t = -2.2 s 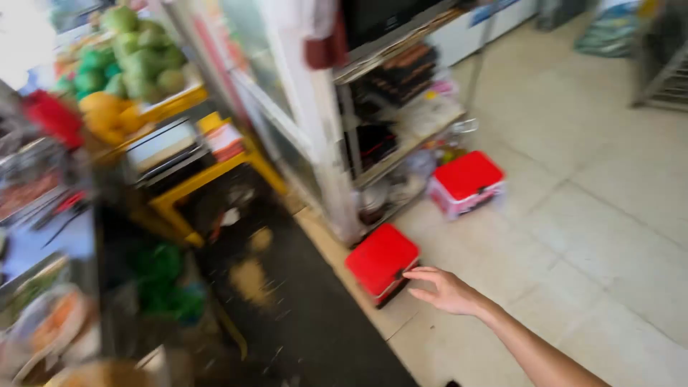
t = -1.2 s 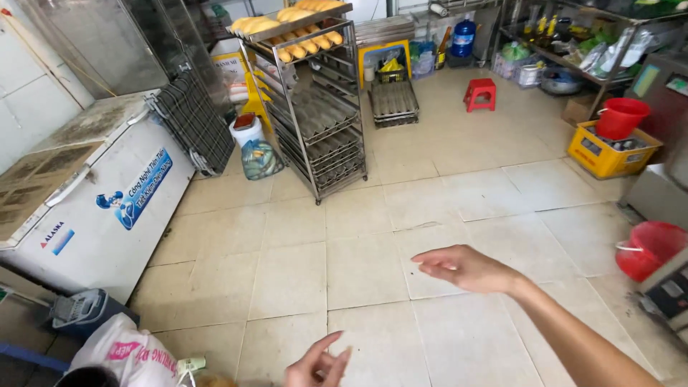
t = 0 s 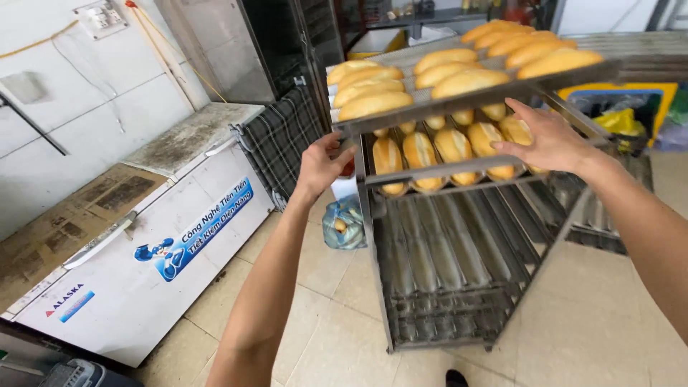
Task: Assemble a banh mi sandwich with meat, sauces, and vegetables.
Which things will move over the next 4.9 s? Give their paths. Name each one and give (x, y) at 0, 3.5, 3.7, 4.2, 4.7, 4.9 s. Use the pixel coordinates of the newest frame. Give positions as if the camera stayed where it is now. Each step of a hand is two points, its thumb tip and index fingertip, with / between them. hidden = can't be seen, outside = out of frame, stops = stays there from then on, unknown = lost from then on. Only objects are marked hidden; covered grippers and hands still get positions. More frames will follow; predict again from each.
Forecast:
right hand: (493, 151)/(507, 101) outside unknown

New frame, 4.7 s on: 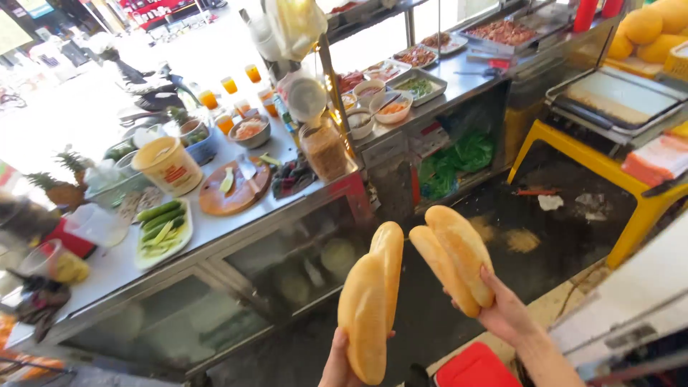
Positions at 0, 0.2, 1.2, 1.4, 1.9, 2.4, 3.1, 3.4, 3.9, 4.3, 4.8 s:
golden baguette roll: (363, 317) (376, 218) (465, 43) (467, 42) (479, 43) (464, 44) (467, 48) (467, 46) (471, 44) (480, 64) (466, 57)
slim golden baguette roll: (388, 258) (395, 193) (453, 52) (455, 52) (459, 53) (453, 57) (446, 64) stops
golden baguette roll: (463, 254) (441, 192) (489, 46) (483, 43) (486, 45) (469, 52) stops
golden baguette roll: (439, 266) (426, 200) hidden hidden hidden (494, 43) stops
left hand: (350, 325)/(371, 304) (357, 220)/(379, 212) (457, 41)/(467, 45) (460, 38)/(466, 47) (471, 37)/(473, 49) (459, 39)/(461, 48) (455, 41)/(460, 50) (461, 36)/(461, 47) (462, 38)/(470, 45) (464, 59)/(473, 63) (453, 55)/(461, 56)
right hand: (487, 264)/(461, 259) (459, 191)/(440, 193) (500, 28)/(495, 38) (493, 22)/(489, 33) (495, 21)/(499, 26) (482, 29)/(483, 32) outside outside (496, 51)/(492, 52) (496, 72)/(491, 65) (511, 72)/(499, 67)

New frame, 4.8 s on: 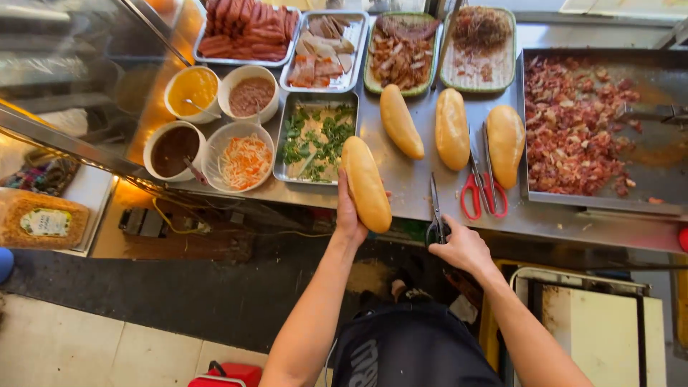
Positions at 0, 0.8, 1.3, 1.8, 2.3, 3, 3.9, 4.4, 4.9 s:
golden baguette roll: (367, 184) (344, 163) (351, 174) (364, 187) (386, 185) (444, 189) (545, 314) (542, 280) (425, 195)
black-handled scissors: (436, 218) (407, 266) (389, 247) (390, 237) (409, 202) (439, 182) stops
left hand: (338, 171)/(372, 170) (313, 152)/(333, 142) (317, 164)/(340, 153) (338, 178)/(349, 167) (370, 179)/(373, 165) (436, 184)/(447, 175) (539, 326)/(529, 300) (549, 293)/(540, 261) (411, 228)/(418, 175)
right hand: (441, 246)/(448, 214) (403, 275)/(384, 277) (374, 261)/(367, 254) (377, 248)/(371, 257) (409, 203)/(396, 221) (446, 219)/(449, 215) (481, 306)/(478, 295) (494, 301)/(489, 291) (415, 225)/(462, 179)

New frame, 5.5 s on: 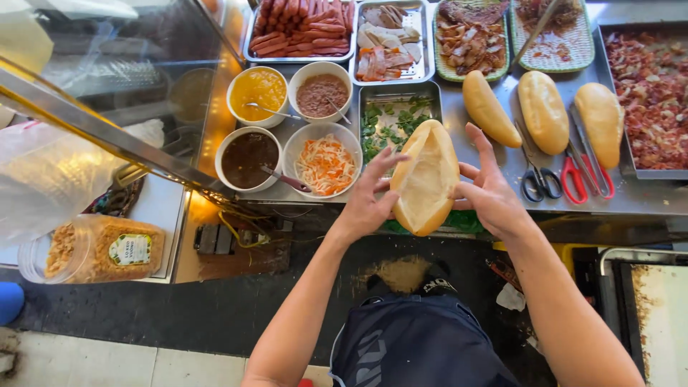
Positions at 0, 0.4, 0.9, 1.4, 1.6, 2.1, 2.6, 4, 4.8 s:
golden baguette roll: (425, 177) (380, 129) (295, 120) (229, 143) (225, 149) (225, 148) (227, 144) (243, 116) (230, 133)
metal butter spoon: (272, 111) (272, 111) (272, 111) (272, 111) (272, 111) (264, 99) (279, 94) (243, 77) (216, 23)
left hand: (402, 197)/(400, 153) (376, 176)/(363, 124) (304, 159)/(289, 126) (268, 169)/(215, 147) (265, 174)/(209, 152) (265, 173)/(204, 152) (266, 168)/(203, 146) (285, 156)/(230, 118) (257, 160)/(215, 134)
right hand: (451, 194)/(467, 130) (393, 160)/(385, 111) (318, 139)/(298, 81) (265, 129)/(252, 103) (279, 120)/(271, 100) (261, 87)/(261, 87) (286, 73)/(282, 83) (298, 100)/(288, 97) (322, 128)/(317, 94)

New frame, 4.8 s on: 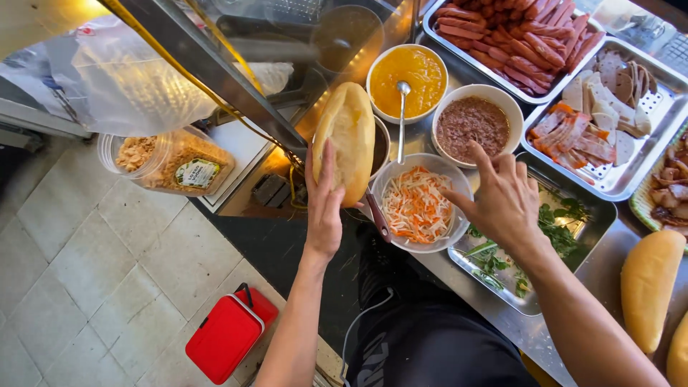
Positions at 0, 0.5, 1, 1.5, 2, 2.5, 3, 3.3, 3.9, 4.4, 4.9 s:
golden baguette roll: (345, 144) (384, 136) (387, 134) (402, 139) (437, 133) (429, 134) (428, 147) (405, 126) (400, 134) (611, 269) outside
metal pâté spoon: hidden (494, 148) (494, 166) (493, 162) (472, 144) (491, 143) (504, 121) (427, 195) (471, 145) (464, 145) (464, 145)
left hand: (353, 188)/(329, 137) (385, 188)/(364, 133) (390, 184)/(372, 129) (407, 194)/(382, 128) (439, 194)/(420, 122) (425, 200)/(415, 134) (422, 210)/(411, 146) (413, 192)/(386, 130) (411, 202)/(367, 134) (558, 331)/(589, 238) outside
right hand: (443, 185)/(466, 141) (513, 161)/(514, 153) (513, 168)/(504, 164) (517, 165)/(506, 161) (491, 185)/(492, 169) (533, 161)/(519, 152) (540, 140)/(532, 133) (460, 229)/(455, 214) (483, 171)/(490, 148) outside outside

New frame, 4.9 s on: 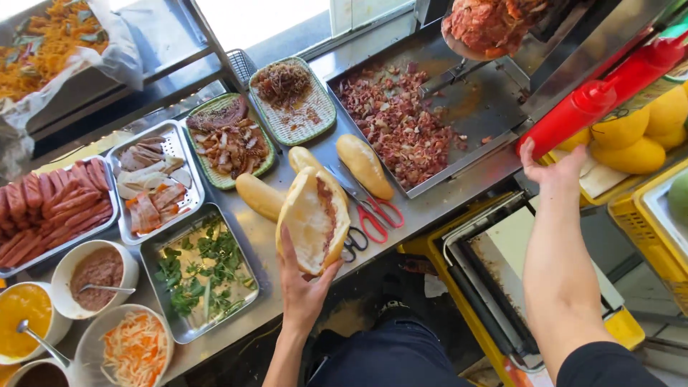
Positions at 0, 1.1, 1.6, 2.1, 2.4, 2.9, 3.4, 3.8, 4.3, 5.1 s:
golden baguette roll: (314, 220) (353, 211) (370, 211) (418, 182) (376, 185) (257, 259) outside outside outside (117, 372)
red squeeze bottle: (565, 118) (454, 192) (464, 154) (543, 145) (571, 117) (536, 141) hidden hidden hidden hidden
metal tongs: (358, 196) (358, 196) (358, 196) (358, 196) (358, 196) (358, 196) (340, 202) (207, 333) (202, 307) (147, 366)
left hand: (338, 266)/(279, 228) (383, 247)/(325, 214) (398, 249)/(341, 208) (440, 231)/(389, 179) (390, 217)/(350, 184) (291, 281)/(235, 283) outside outside outside (177, 369)/outside
right hand: (580, 135)/(533, 139) (411, 209)/(431, 176) (455, 161)/(477, 139) (564, 137)/(531, 143) (570, 122)/(523, 148) (398, 194)/(398, 185) (350, 219)/(351, 214) (240, 321)/(244, 291) (232, 301)/(243, 280) (198, 349)/(199, 318)

